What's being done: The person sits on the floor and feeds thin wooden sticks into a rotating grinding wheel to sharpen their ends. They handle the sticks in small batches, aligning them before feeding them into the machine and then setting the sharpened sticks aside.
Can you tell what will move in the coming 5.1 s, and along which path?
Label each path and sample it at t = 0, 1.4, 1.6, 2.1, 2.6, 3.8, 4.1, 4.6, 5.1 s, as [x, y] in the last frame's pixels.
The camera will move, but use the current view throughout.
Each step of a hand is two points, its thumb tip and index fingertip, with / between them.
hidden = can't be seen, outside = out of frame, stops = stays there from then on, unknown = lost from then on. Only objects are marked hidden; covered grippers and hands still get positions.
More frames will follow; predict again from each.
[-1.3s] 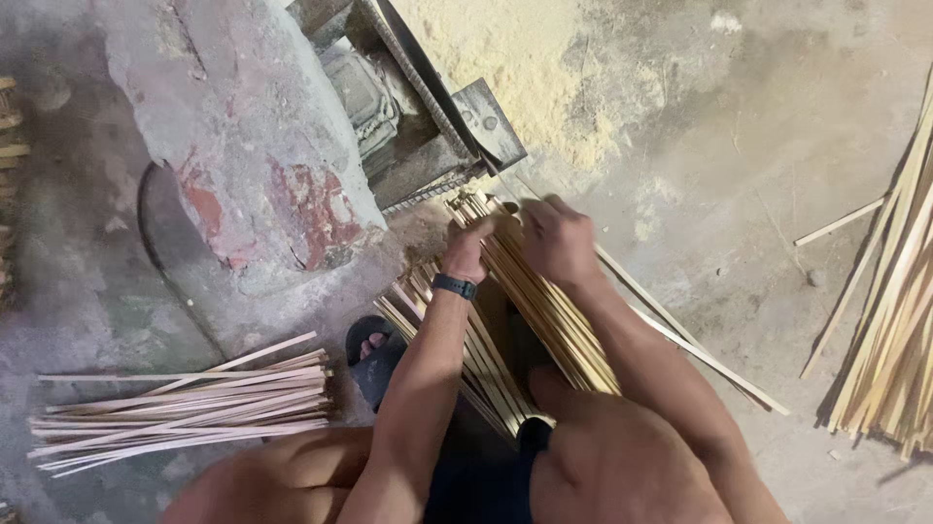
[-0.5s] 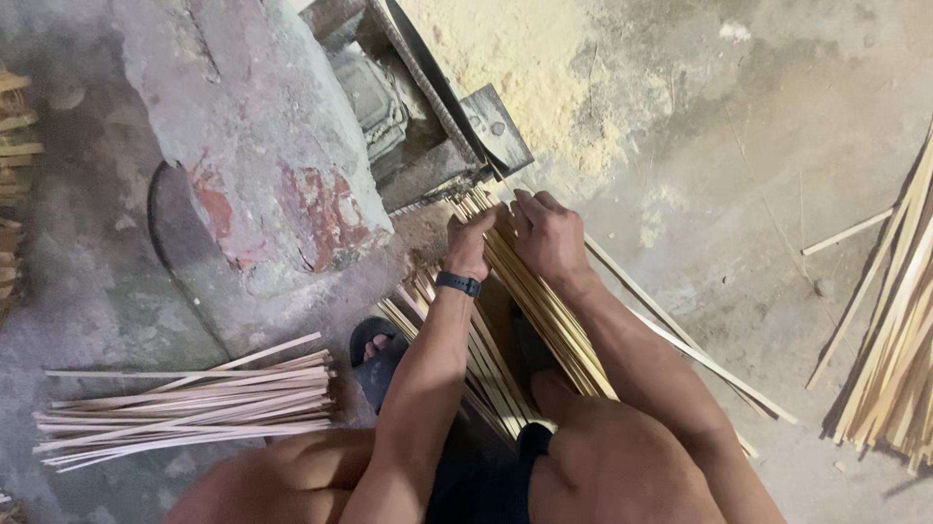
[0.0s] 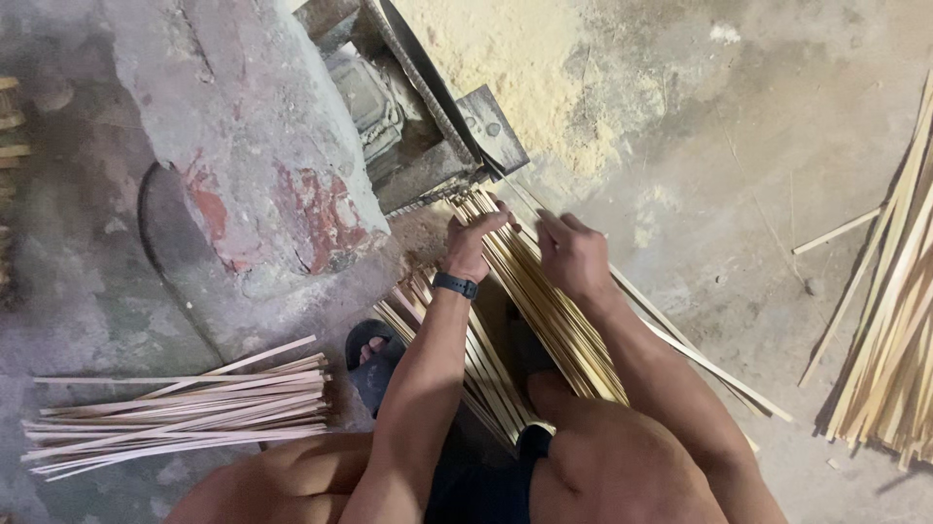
left hand: [502, 217]/[502, 207] [496, 220]/[475, 218] [498, 218]/[495, 213] [503, 220]/[500, 212] [492, 221]/[493, 211] [490, 226]/[473, 223] [489, 222]/[477, 209] [498, 222]/[496, 216] [493, 223]/[484, 216]
right hand: [542, 225]/[538, 215] [523, 214]/[528, 211] [518, 210]/[521, 209] [554, 245]/[552, 236] [520, 211]/[519, 203] [541, 232]/[536, 219] [515, 200]/[511, 198] [551, 252]/[547, 240] [524, 211]/[516, 196]

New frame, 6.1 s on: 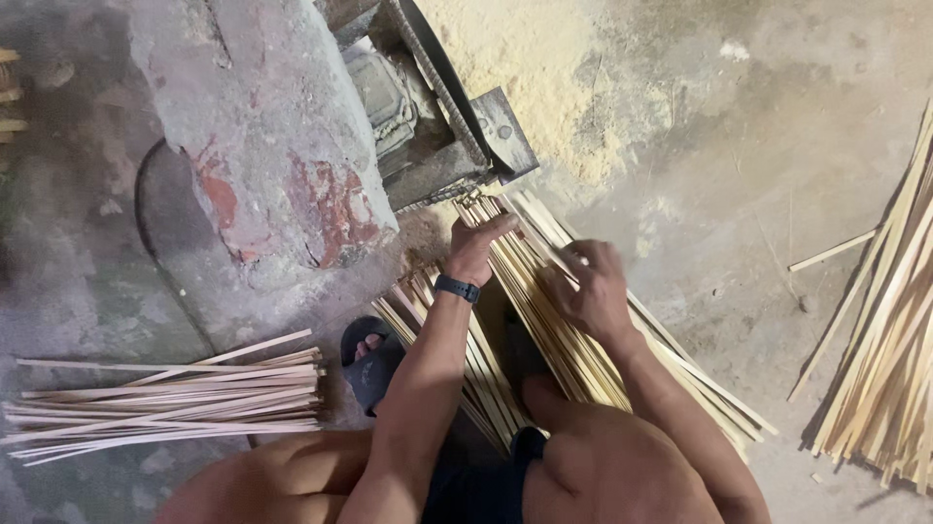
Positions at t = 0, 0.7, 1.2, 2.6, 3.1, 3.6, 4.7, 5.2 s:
right hand: [556, 261]/[560, 244] [557, 246]/[554, 228] [524, 211]/[520, 201] [562, 264]/[570, 246] [532, 226]/[533, 210] [557, 253]/[556, 235] [537, 225]/[535, 212] [560, 257]/[564, 238]

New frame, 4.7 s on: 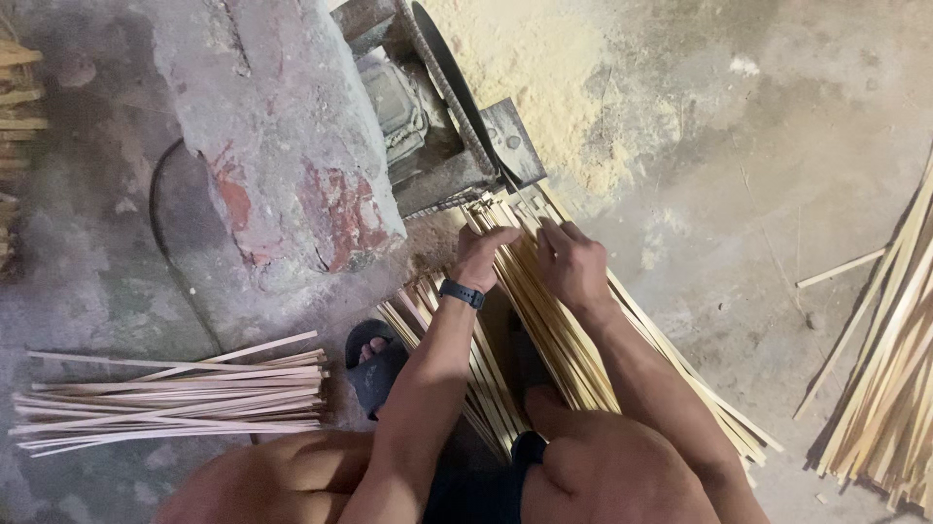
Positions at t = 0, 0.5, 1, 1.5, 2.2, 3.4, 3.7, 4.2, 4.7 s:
right hand: [545, 234]/[543, 221] [567, 267]/[572, 248] [569, 276]/[572, 263] [532, 221]/[531, 208] [528, 221]/[530, 219] [566, 256]/[566, 238] [568, 263]/[563, 255] [530, 217]/[529, 209] [553, 243]/[550, 232]

